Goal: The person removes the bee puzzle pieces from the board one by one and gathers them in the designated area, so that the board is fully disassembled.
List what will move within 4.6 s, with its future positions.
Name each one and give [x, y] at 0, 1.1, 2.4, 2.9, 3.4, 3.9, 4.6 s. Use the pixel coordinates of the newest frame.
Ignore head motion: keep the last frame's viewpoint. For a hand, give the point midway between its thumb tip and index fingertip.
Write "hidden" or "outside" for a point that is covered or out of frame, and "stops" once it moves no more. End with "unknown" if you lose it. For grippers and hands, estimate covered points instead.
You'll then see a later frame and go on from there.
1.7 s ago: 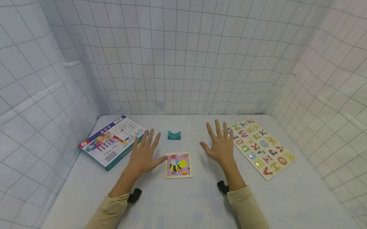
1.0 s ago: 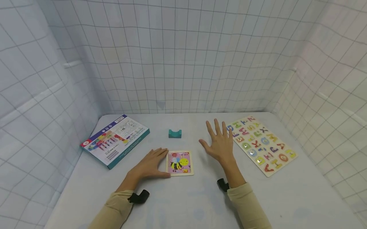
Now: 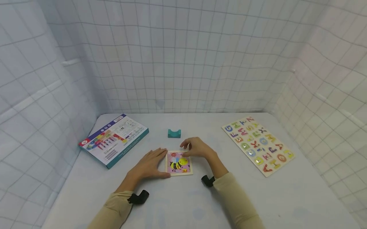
pink puzzle piece with red flower: [173, 156] [173, 156] [173, 154] [176, 153] [186, 152] [195, 154] [197, 153]
right hand: [176, 152] [166, 157] [166, 155] [171, 154] [182, 153] [191, 154] [193, 153]

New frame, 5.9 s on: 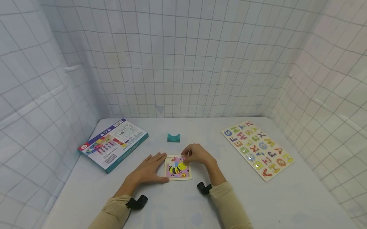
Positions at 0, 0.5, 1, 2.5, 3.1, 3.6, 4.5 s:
pink puzzle piece with blue wing tip: [178, 160] [178, 160] [178, 160] [177, 159] [177, 160] [177, 159] [194, 156]
right hand: [177, 158] [172, 160] [171, 161] [171, 160] [171, 162] [172, 161] [189, 158]

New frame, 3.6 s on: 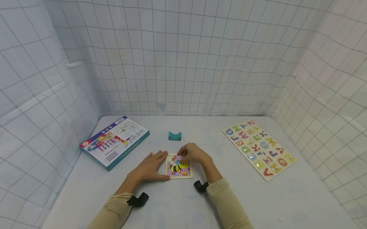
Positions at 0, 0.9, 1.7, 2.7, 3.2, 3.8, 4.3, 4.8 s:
pink puzzle piece with blue wing tip: [178, 158] [195, 155] [208, 154] [208, 155] hidden hidden hidden hidden
right hand: [173, 159] [190, 156] [204, 155] [204, 156] [197, 155] [183, 158] [180, 159] [180, 160]

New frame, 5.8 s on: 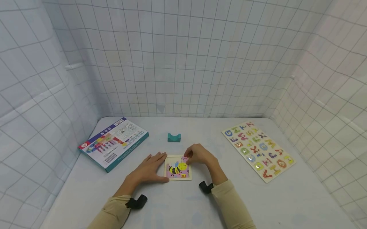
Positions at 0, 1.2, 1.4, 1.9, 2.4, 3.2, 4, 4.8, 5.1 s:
pink puzzle piece with bee antennae: [185, 159] [202, 156] [208, 157] [215, 157] [218, 158] [218, 158] hidden [218, 158] [218, 158]
right hand: [179, 160] [198, 157] [203, 157] [210, 157] [213, 158] [212, 157] [193, 159] [174, 163] [167, 166]

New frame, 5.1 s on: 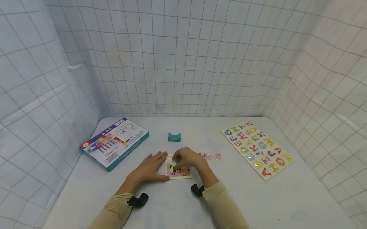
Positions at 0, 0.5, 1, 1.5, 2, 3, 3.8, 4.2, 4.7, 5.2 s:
puzzle piece with bee tail: [171, 166] [171, 166] [171, 165] [171, 165] [172, 164] [181, 160] [197, 164] stops
right hand: [168, 165] [164, 167] [164, 167] [164, 167] [164, 166] [174, 162] [191, 164] stops

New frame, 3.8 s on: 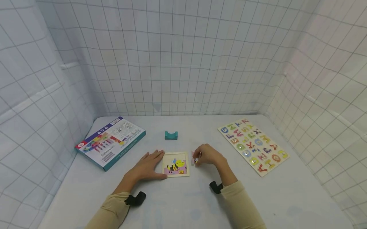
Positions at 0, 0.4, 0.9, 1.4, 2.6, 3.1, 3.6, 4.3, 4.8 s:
puzzle piece with striped bee body: [175, 163] [175, 163] [175, 163] [175, 163] [175, 164] [176, 163] [175, 163] [189, 159] [202, 160]
right hand: [188, 162] [189, 164] [190, 164] [189, 163] [170, 164] [170, 164] [170, 164] [184, 160] [198, 161]

